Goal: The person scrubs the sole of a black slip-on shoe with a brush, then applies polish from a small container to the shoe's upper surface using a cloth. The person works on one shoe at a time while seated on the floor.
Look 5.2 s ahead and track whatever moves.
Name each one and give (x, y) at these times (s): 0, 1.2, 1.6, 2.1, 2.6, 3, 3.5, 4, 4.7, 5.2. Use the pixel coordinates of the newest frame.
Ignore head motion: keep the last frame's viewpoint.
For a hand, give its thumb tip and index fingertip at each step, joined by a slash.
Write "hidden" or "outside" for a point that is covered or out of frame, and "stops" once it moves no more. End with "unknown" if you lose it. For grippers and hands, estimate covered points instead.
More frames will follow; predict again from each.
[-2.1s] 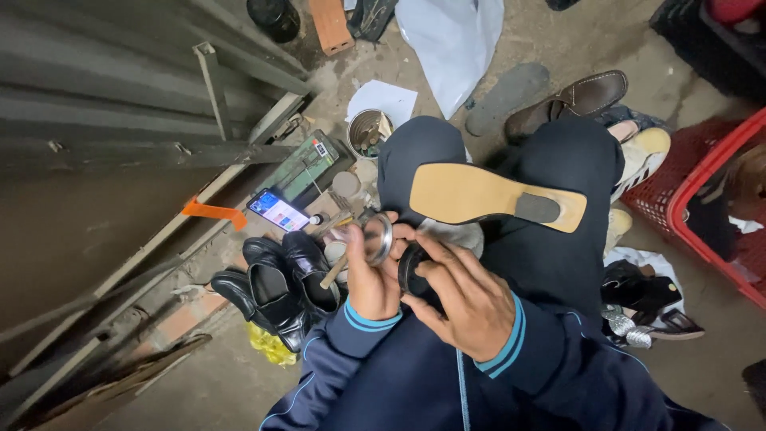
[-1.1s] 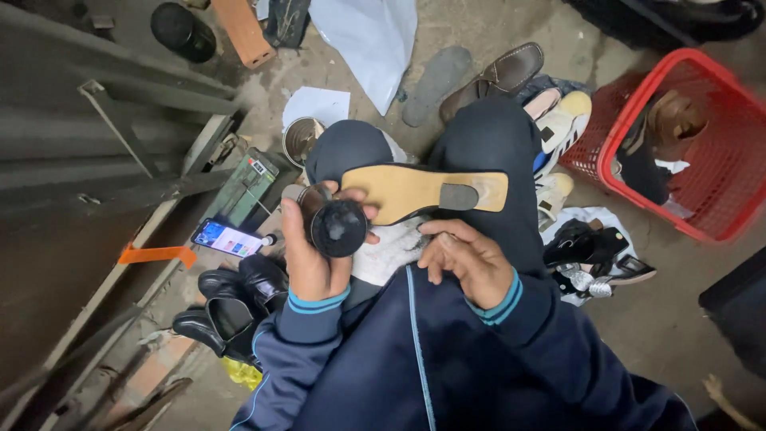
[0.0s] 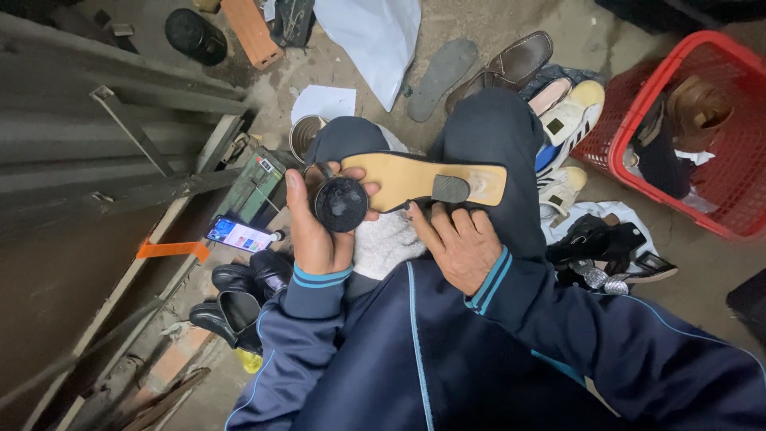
round black shoe polish tin: (341, 204) (340, 205) (340, 204) (342, 204) (342, 205) (345, 236) (376, 316) (385, 307) (375, 279) (381, 305)
round polish tin lid: (320, 181) (319, 180) (318, 180) (320, 180) (321, 180) (328, 204) (388, 284) (386, 271) (365, 242) (382, 264)
left hand: (292, 175)/(338, 166) (288, 176)/(339, 167) (288, 176)/(339, 164) (291, 175)/(339, 165) (291, 173)/(341, 165) (292, 198)/(356, 187) (342, 271)/(439, 252) (338, 263)/(439, 263) (326, 241)/(374, 185) (347, 260)/(420, 224)
right hand: (430, 231)/(404, 205) (424, 247)/(418, 213) (423, 234)/(411, 200) (421, 244)/(412, 208) (421, 252)/(407, 218) (417, 262)/(411, 226) (415, 291)/(347, 239) (408, 298)/(354, 253) (394, 258)/(389, 220) (406, 254)/(371, 214)

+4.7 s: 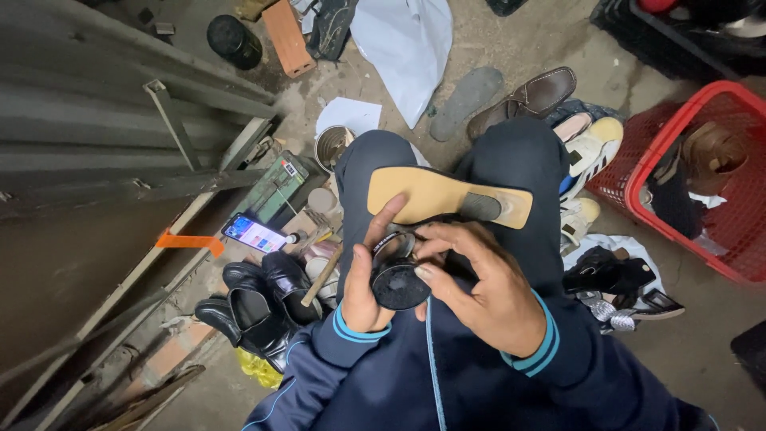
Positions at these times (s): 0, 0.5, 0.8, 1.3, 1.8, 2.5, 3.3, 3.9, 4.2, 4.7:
round black shoe polish tin: (400, 286) (406, 311) (402, 334) (408, 343) (397, 276) (389, 268) (382, 283) (383, 282) (370, 264) (404, 255)
round polish tin lid: (394, 250) (413, 272) (411, 302) (420, 327) (430, 277) (400, 267) (390, 283) (387, 282) (371, 265) (405, 262)
left hand: (359, 245)/(405, 196) (378, 265)/(447, 238) (378, 295)/(443, 239) (394, 304)/(466, 302) (373, 237)/(417, 214) (365, 242)/(410, 226) (353, 268)/(410, 234) (419, 290)/(392, 213) (390, 276)/(361, 199) (404, 277)/(394, 252)
right hand: (423, 268)/(421, 230) (440, 264)/(407, 222) (439, 307)/(390, 267) (450, 347)/(388, 277) (446, 320)/(444, 236) (408, 301)/(415, 241) (402, 306)/(424, 265) (410, 298)/(426, 249) (430, 278)/(457, 209) (444, 273)/(463, 229)

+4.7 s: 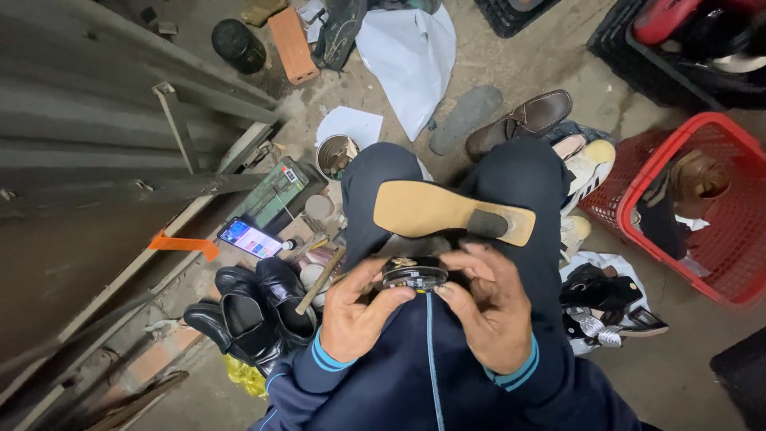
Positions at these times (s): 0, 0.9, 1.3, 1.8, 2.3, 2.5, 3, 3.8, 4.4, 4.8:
black heeled sandal with tan sole: (451, 212) (451, 212) (451, 212) (451, 212) (451, 212) (445, 212) (394, 182) (372, 215) (424, 226) (423, 227)
round black shoe polish tin: (414, 271) (354, 257) (273, 202) (261, 200) stops
round polish tin lid: (415, 278) (355, 256) (273, 199) (261, 198) stops
left hand: (410, 292)/(400, 266) (366, 265)/(372, 274) (276, 206)/(300, 204) (265, 208)/(280, 209) (289, 209)/(273, 216) (258, 210)/(269, 207) (309, 223)/(321, 141) (379, 244)/(359, 166) (427, 262)/(412, 173) (429, 260)/(410, 175)
right hand: (450, 288)/(470, 246) (406, 280)/(425, 220) (427, 261)/(415, 236) (542, 245)/(567, 221) (496, 247)/(522, 201) (505, 237)/(516, 203) (482, 204)/(521, 142) (494, 247)/(472, 207) (501, 202)/(457, 217) (474, 228)/(455, 223)

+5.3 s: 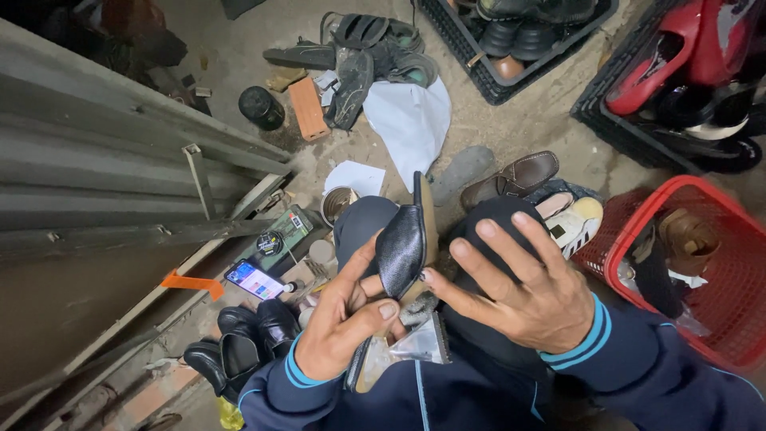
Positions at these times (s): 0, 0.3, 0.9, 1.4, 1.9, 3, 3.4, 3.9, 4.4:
black heeled sandal with tan sole: (401, 275) (405, 275) (405, 254) (407, 283) (409, 283) (410, 277) (407, 273) (407, 269) (400, 269)
left hand: (391, 304)/(386, 231) (401, 312)/(382, 229) (413, 303)/(369, 229) (394, 305)/(401, 238) (400, 314)/(395, 241) (394, 294)/(404, 238) (391, 285)/(405, 237) stops
right hand: (447, 275)/(425, 269) (474, 291)/(447, 278) (470, 261)/(451, 257) (452, 261)/(432, 243) (465, 253)/(425, 259) (478, 263)/(423, 268) (452, 264)/(418, 268) (476, 268)/(436, 258) (492, 257)/(434, 247)

